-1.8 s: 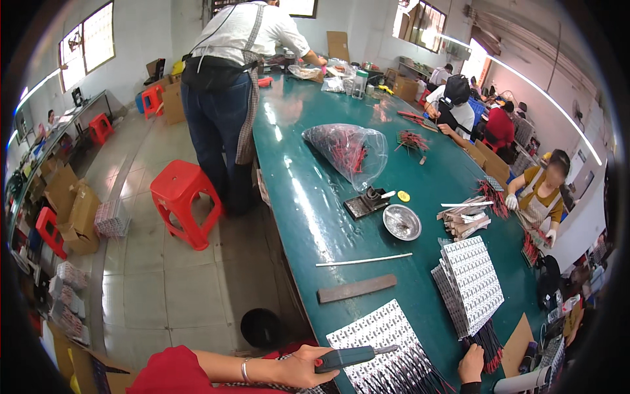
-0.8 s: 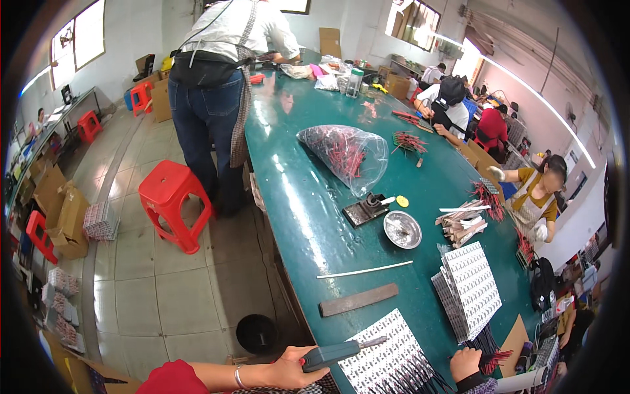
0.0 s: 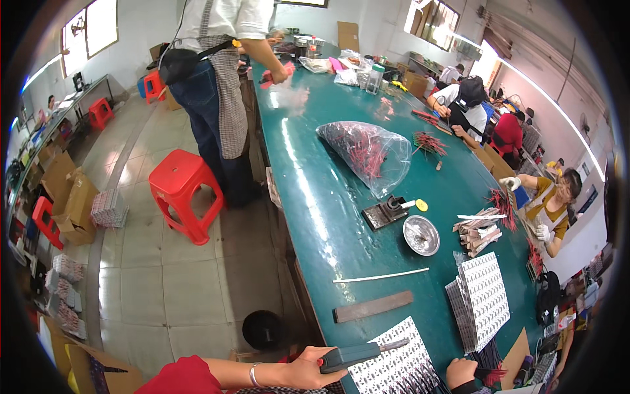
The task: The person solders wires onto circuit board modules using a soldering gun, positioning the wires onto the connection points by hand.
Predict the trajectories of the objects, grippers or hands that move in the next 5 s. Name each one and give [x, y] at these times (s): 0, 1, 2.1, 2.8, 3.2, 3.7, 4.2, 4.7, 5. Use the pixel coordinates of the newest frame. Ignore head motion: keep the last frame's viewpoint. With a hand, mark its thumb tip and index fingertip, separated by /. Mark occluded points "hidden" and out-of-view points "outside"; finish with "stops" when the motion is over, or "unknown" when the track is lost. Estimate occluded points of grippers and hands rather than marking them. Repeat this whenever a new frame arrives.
dark green soldering gun: [357, 355] [360, 332] [377, 346] [377, 354] [376, 353] [379, 354] [370, 349] [371, 350] [368, 353]
bunch of black wires with red tips: [486, 374] outside [440, 390] [439, 389] [439, 389] [440, 388] [442, 386] [437, 391] [438, 391]
left hand: [344, 377]/[348, 368] [357, 360]/[362, 340] [370, 365]/[375, 353] [365, 367]/[373, 357] [366, 366]/[372, 358] [368, 366]/[371, 358] [366, 366]/[371, 355] [365, 364]/[374, 352] [360, 368]/[370, 356]
right hand: [455, 365]/[457, 366] [411, 365]/[412, 365] [413, 367]/[419, 353] [412, 366]/[419, 353] [412, 366]/[419, 353] [416, 366]/[419, 354] [417, 364]/[420, 354] [411, 371]/[420, 352] [410, 370]/[416, 357]

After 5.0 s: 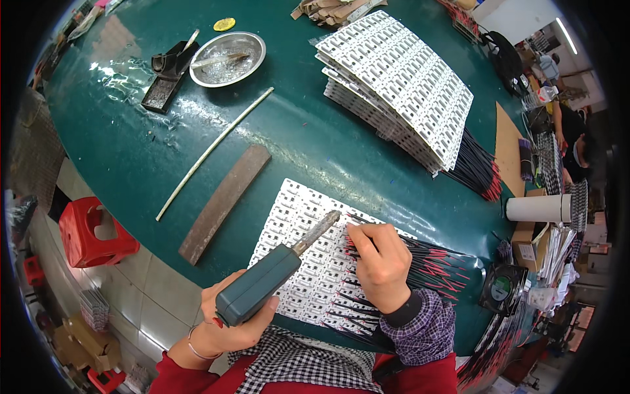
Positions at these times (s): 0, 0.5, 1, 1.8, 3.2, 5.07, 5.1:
dark green soldering gun: [268, 275] [270, 279] [274, 281] [277, 280] [249, 285] [269, 293] [269, 293]
left hand: [273, 300]/[270, 280] [273, 301]/[270, 284] [272, 303]/[270, 288] [276, 301]/[272, 291] [260, 310]/[258, 294] [269, 313]/[266, 299] [269, 313]/[266, 299]
right hand: [359, 246]/[353, 227] [360, 248]/[355, 229] [360, 249]/[352, 227] [357, 248]/[352, 229] [372, 257]/[359, 230] [359, 253]/[351, 240] [360, 252]/[351, 240]

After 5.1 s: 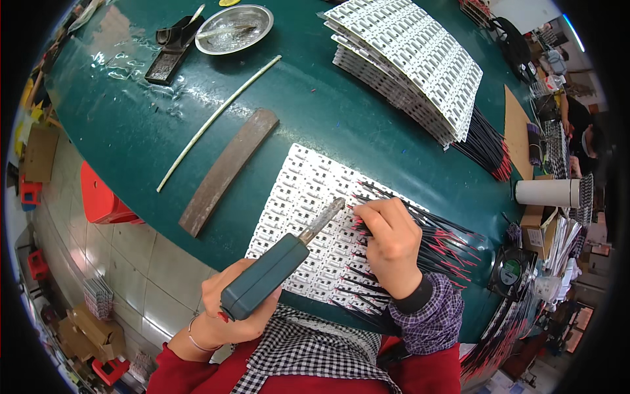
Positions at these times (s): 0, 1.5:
dark green soldering gun: [274, 267] [254, 271]
left hand: [273, 289]/[271, 273] [267, 301]/[265, 288]
right hand: [370, 225]/[361, 211] [364, 244]/[355, 207]

